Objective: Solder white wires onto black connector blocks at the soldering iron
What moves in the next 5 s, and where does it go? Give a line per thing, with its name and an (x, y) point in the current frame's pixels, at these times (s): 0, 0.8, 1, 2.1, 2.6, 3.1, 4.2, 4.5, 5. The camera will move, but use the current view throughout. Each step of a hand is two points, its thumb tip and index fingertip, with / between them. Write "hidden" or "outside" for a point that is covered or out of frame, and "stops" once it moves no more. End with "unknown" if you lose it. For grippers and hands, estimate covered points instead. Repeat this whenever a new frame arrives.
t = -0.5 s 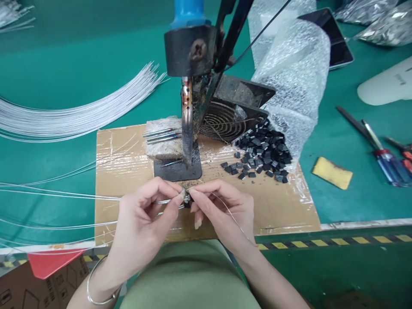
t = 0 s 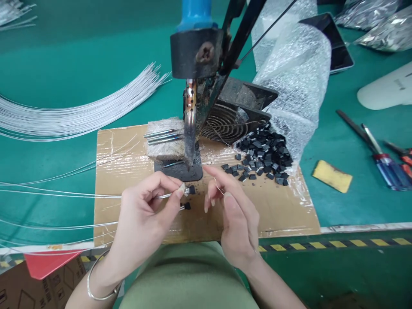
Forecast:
pair of white wires: (97, 196) (98, 188) (99, 186) (97, 181) (97, 180) (94, 181) (93, 181) stops
black connector block: (192, 190) (191, 180) (191, 178) (191, 171) stops
thin solder wire: (224, 195) (231, 219) (233, 217) (236, 209) stops
left hand: (186, 191)/(181, 200) (183, 181)/(182, 187) (183, 180)/(182, 187) (186, 172)/(184, 178) stops
right hand: (227, 192)/(207, 168) (210, 196)/(214, 208) (209, 193)/(214, 206) (210, 182)/(216, 197) stops

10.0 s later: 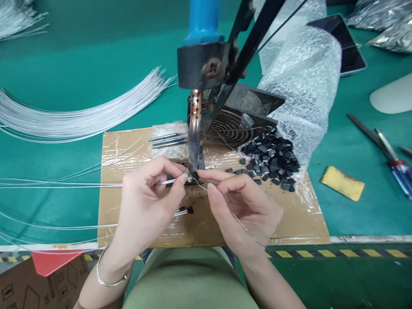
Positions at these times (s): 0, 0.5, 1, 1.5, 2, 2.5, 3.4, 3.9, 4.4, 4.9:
pair of white wires: (97, 185) (95, 185) (94, 185) (94, 185) (94, 185) (94, 185) (92, 186) (92, 197) (86, 148) (86, 148)
black connector block: (195, 177) (195, 176) (196, 177) (195, 177) (195, 178) (194, 178) (194, 178) (189, 190) (182, 189) (182, 189)
thin solder wire: (236, 217) (235, 218) (235, 218) (235, 218) (234, 218) (232, 221) (232, 222) (238, 226) (267, 224) (266, 228)
left hand: (186, 177)/(185, 184) (187, 178)/(186, 184) (185, 179)/(185, 185) (186, 178)/(186, 186) (186, 179)/(185, 186) (186, 179)/(185, 186) (186, 179)/(184, 186) (179, 191)/(179, 196) (131, 156)/(124, 144) (107, 145)/(110, 145)
right hand: (209, 189)/(214, 200) (208, 190)/(213, 200) (208, 189)/(213, 200) (207, 190)/(212, 199) (208, 189)/(213, 199) (206, 192)/(209, 200) (206, 193)/(207, 201) (210, 195)/(213, 206) (238, 189)/(242, 200) (240, 196)/(239, 195)

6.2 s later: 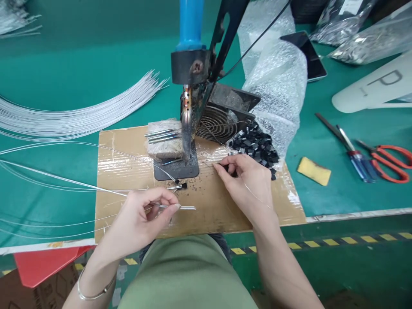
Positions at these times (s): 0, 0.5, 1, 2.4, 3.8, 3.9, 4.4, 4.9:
thin solder wire: (250, 191) (253, 203) (245, 208) (236, 211) (238, 210) (238, 210) (235, 200) (235, 212)
pair of white wires: (97, 188) (96, 188) hidden (102, 193) (106, 193) (106, 193) (104, 191) (103, 187)
black connector block: (225, 167) hidden hidden (191, 193) (194, 193) (194, 193) (195, 188) (191, 180)
right hand: (217, 165)/(220, 167) (216, 179)/(219, 179) (214, 185)/(209, 181) (193, 199)/(191, 196) (198, 192)/(191, 189) (198, 192)/(191, 188) (223, 189)/(201, 172) (214, 187)/(216, 200)

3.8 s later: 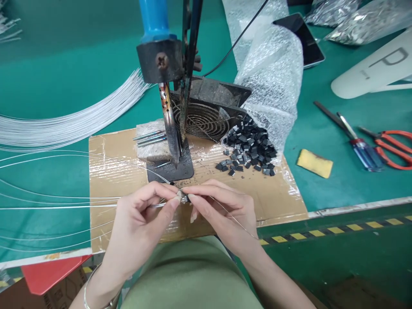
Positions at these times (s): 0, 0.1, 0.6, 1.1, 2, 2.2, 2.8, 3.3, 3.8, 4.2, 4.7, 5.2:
thin solder wire: (232, 215) (232, 215) (230, 204) (229, 218) (224, 203) (225, 200) (224, 198) (224, 196) (224, 197) (224, 197) stops
pair of white wires: (90, 207) (90, 207) (89, 205) (88, 200) (89, 190) (89, 189) (89, 187) (89, 186) (88, 187) (85, 187) stops
black connector block: (186, 198) (186, 198) (188, 193) (183, 184) (182, 173) (181, 171) (180, 168) stops
left hand: (182, 199)/(182, 204) (182, 198)/(182, 204) (179, 193)/(179, 200) (177, 186)/(176, 193) (174, 175)/(174, 178) (175, 175)/(173, 179) (172, 170)/(172, 173) (169, 170)/(172, 173) (172, 169)/(172, 173) stops
right hand: (190, 197)/(182, 195) (190, 197)/(182, 195) (217, 193)/(193, 175) (207, 191)/(209, 205) (195, 182)/(202, 191) (194, 179)/(202, 189) (192, 175)/(200, 185) stops

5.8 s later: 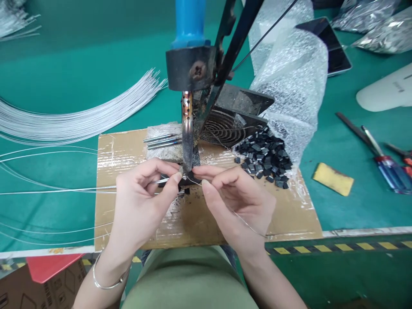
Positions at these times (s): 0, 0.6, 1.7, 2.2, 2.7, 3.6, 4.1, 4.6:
thin solder wire: (238, 215) (237, 216) (232, 218) (230, 218) (229, 219) (226, 220) (223, 228) (221, 229)
right hand: (202, 184)/(210, 195) (202, 185)/(209, 196) (201, 188)/(205, 197) (201, 186)/(204, 195) (199, 187)/(203, 195) (199, 188)/(200, 195) (197, 191)/(198, 196) (197, 187)/(197, 195)

